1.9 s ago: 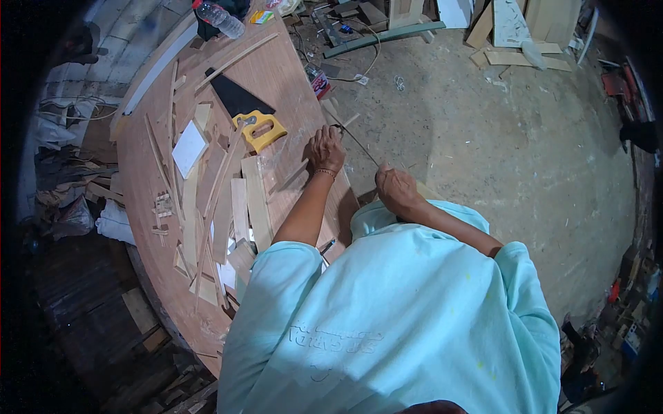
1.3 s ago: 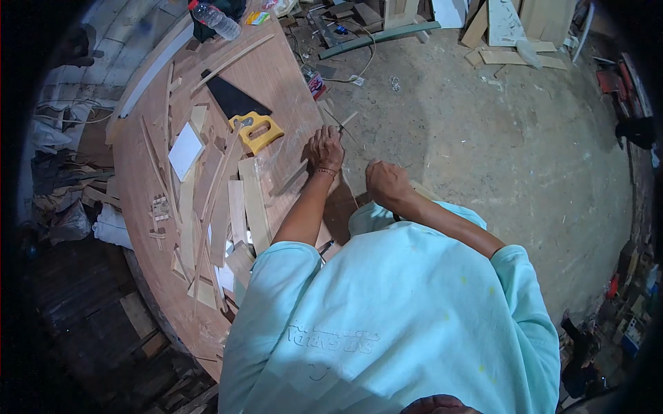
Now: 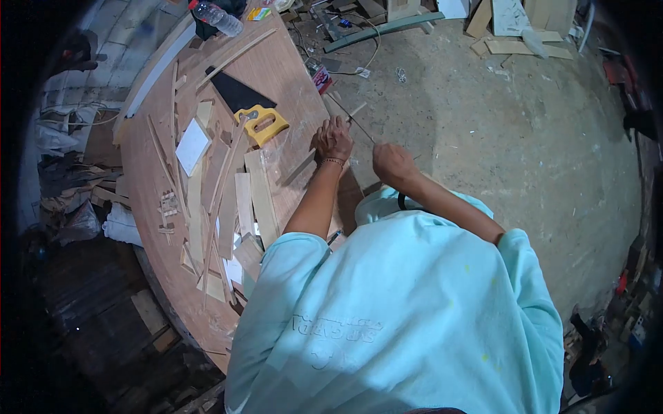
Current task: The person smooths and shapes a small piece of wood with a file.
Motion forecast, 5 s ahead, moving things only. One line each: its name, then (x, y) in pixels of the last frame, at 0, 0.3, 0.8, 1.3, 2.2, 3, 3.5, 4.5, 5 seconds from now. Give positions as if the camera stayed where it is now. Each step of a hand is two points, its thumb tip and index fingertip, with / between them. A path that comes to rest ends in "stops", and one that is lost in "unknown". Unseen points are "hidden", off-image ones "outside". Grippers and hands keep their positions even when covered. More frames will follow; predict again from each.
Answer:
thin dark metal file: (356, 123) (354, 116) (355, 119) (360, 119) (359, 129) (359, 130) (352, 129) (344, 122) (353, 93)
left hand: (347, 126)/(340, 123) (350, 126)/(346, 124) (350, 127)/(345, 125) (350, 123)/(343, 124) (342, 126)/(333, 119) (348, 130)/(340, 127) (332, 116)/(319, 121) (331, 116)/(319, 117) (325, 117)/(315, 121)
right hand: (377, 155)/(380, 158) (369, 143)/(370, 145) (368, 144)/(371, 144) (380, 144)/(381, 146) (377, 155)/(382, 159) (372, 152)/(376, 153) (362, 158)/(361, 155) (364, 147)/(369, 143) (365, 119)/(375, 121)

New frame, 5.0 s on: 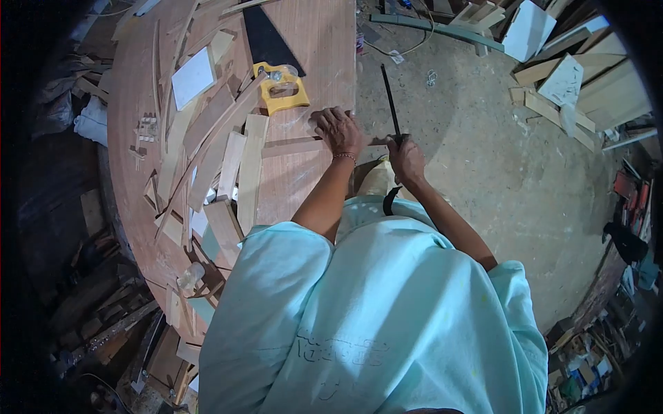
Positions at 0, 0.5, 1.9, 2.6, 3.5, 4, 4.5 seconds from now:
thin dark metal file: (392, 106) (376, 96) (378, 109) (378, 117) (374, 124) stops
left hand: (352, 114)/(339, 113) (348, 114)/(335, 115) (352, 99)/(341, 98) stops
right hand: (390, 140)/(398, 143) (378, 134)/(379, 139) (391, 148)/(398, 151) (389, 152)/(397, 153) (392, 160)/(396, 159) (391, 161)/(395, 159) (387, 158)/(391, 152)

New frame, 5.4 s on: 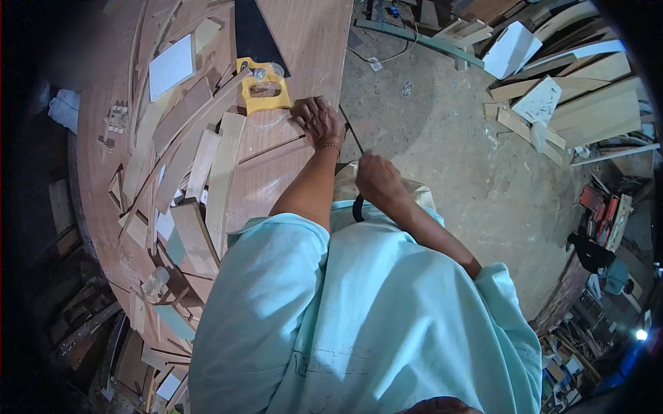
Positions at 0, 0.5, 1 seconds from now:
right hand: (362, 165)/(366, 158) (371, 173)/(374, 170) (371, 162)/(375, 161)

